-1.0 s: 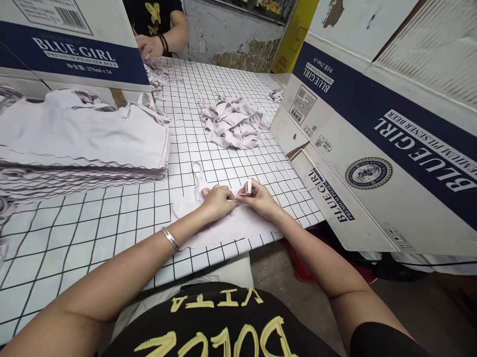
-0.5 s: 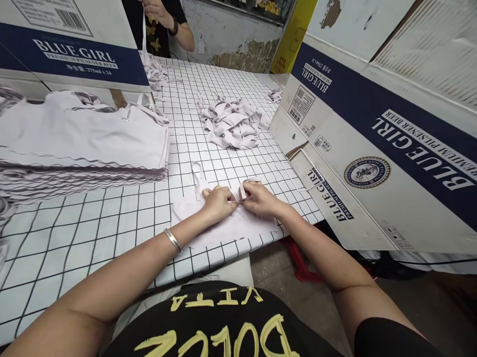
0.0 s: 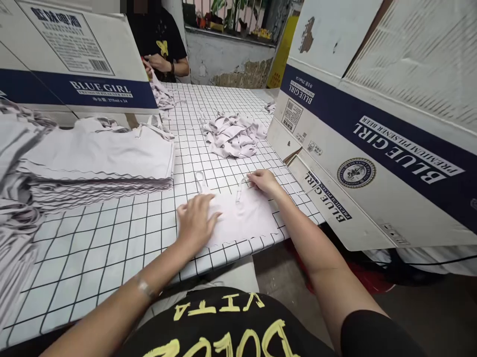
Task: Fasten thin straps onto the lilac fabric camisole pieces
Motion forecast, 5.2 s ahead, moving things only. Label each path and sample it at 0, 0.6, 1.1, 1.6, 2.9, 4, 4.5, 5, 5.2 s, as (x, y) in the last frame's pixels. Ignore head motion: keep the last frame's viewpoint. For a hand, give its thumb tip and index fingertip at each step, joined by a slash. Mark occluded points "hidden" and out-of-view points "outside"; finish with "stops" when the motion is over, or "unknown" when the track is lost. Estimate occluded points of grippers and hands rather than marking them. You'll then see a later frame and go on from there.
lilac camisole with thin straps: (230, 216) (232, 219) (220, 247) outside outside outside hidden hidden hidden
lilac camisole with thin straps: hidden hidden hidden hidden hidden hidden (226, 138) (259, 198) (277, 210)
left hand: (215, 211)/(212, 197) (200, 224)/(190, 227) (193, 231)/(183, 216) unknown
right hand: (249, 174)/(253, 180) (275, 214)/(281, 219) unknown

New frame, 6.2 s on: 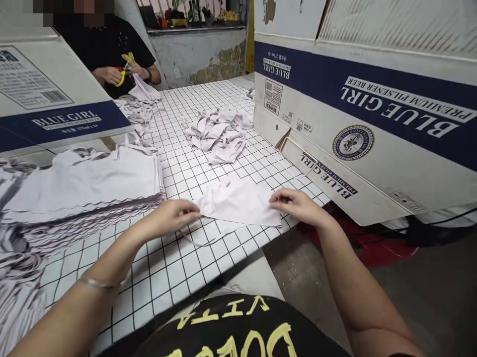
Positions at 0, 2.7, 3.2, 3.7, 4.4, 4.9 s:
lilac camisole with thin straps: (238, 203) (202, 212) (224, 209) (228, 233) (218, 231) (196, 240)
left hand: (202, 213)/(203, 215) (246, 230)/(254, 231) (196, 247)/(189, 232) (205, 274)/(207, 254) (232, 284)/(239, 241) (190, 204)/(203, 204)

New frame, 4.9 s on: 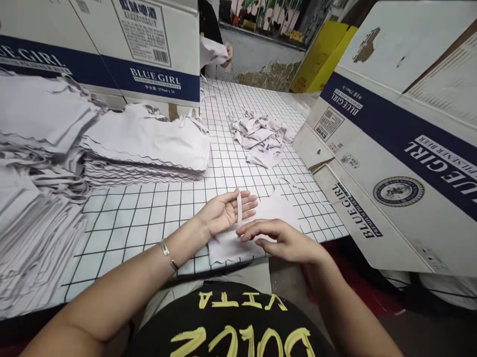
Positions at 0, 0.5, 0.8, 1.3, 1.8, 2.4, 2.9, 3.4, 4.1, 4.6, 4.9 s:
lilac camisole with thin straps: (253, 223) (260, 231) (255, 233) (252, 233) (253, 234) (251, 236) (250, 229) (253, 227) (248, 233) (251, 227) (259, 229)
left hand: (238, 190)/(251, 195) (245, 186)/(250, 183) (241, 195)/(238, 200) (231, 223)/(229, 222) (234, 221)/(230, 224) (232, 221)/(229, 225) (240, 262)/(248, 243) (238, 278)/(249, 248) (285, 186)/(283, 184) (288, 146)/(292, 149) (316, 147)/(308, 153)
right hand: (256, 236)/(251, 233) (246, 240)/(239, 238) (253, 225)/(248, 223) (250, 207)/(250, 203) (235, 213)/(241, 205) (231, 219)/(236, 213) (231, 185)/(229, 184) (220, 171)/(232, 173) (261, 225)/(261, 220) (261, 226)/(262, 222) (279, 218)/(279, 213)

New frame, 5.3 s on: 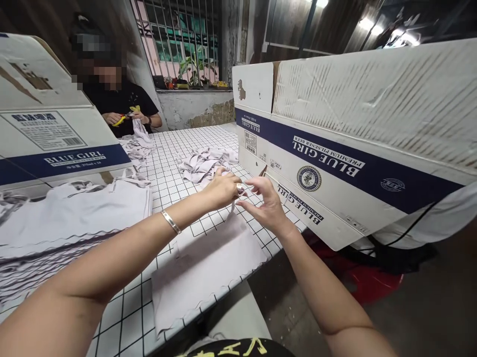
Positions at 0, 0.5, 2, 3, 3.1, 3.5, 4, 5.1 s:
lilac camisole with thin straps: (207, 268) (205, 267) (207, 270) (204, 274) (204, 274) (204, 275) (200, 263) (230, 255)
left hand: (241, 193)/(240, 195) (239, 195)/(238, 201) (217, 249)/(213, 250) (219, 243)/(213, 252) (219, 243)/(213, 253) (219, 244)/(216, 252) (236, 303)/(239, 269) (191, 280)/(184, 287)
right hand: (243, 198)/(246, 184) (242, 211)/(247, 220) (218, 227)/(224, 217) (212, 239)/(218, 231) (211, 240)/(217, 232) (215, 242)/(218, 237) (209, 217)/(213, 218) (269, 234)/(278, 237)

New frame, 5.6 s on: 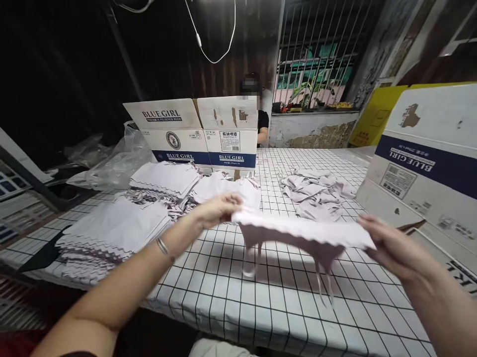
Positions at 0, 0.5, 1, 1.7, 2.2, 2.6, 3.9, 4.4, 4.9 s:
lilac camisole with thin straps: (300, 236) (225, 187) (231, 190) (219, 191) stops
lilac camisole with thin straps: hidden hidden hidden (311, 205) (314, 255) (313, 269) (370, 236) (367, 238) (368, 246)
right hand: (353, 222)/(358, 219) (255, 190)/(260, 189) (247, 204)/(249, 193) (308, 187)/(305, 189) (324, 322)/(313, 289) (333, 265)/(340, 269) (384, 198)/(406, 190) (443, 197)/outside (434, 251)/(404, 229)

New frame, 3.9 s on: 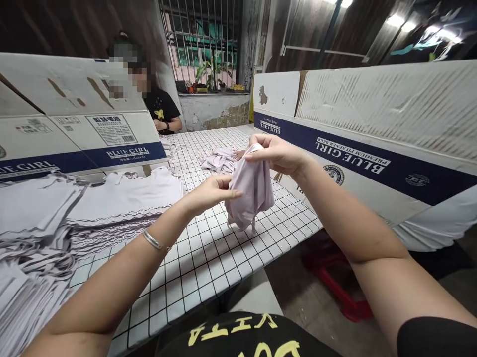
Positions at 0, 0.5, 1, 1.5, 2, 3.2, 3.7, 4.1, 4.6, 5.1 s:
lilac camisole with thin straps: (250, 188) (252, 190) (252, 195) (203, 178) (220, 189) (248, 193) (259, 200) (244, 199) (247, 226) (242, 157)
left hand: (247, 197)/(246, 192) (240, 194)/(244, 185) (222, 141)/(220, 147) (216, 141)/(206, 144) (177, 134)/(175, 140) (208, 203)/(207, 187) (210, 190)/(209, 183) (196, 208)/(196, 189) (203, 236)/(200, 216) (203, 158)/(198, 162)
right hand: (247, 157)/(260, 148) (276, 148)/(289, 141) (280, 183)/(269, 175) (224, 175)/(217, 161) (264, 197)/(260, 196) (289, 204)/(291, 212) (315, 192)/(314, 196) (289, 207)/(296, 211) (292, 215)/(295, 218) unknown

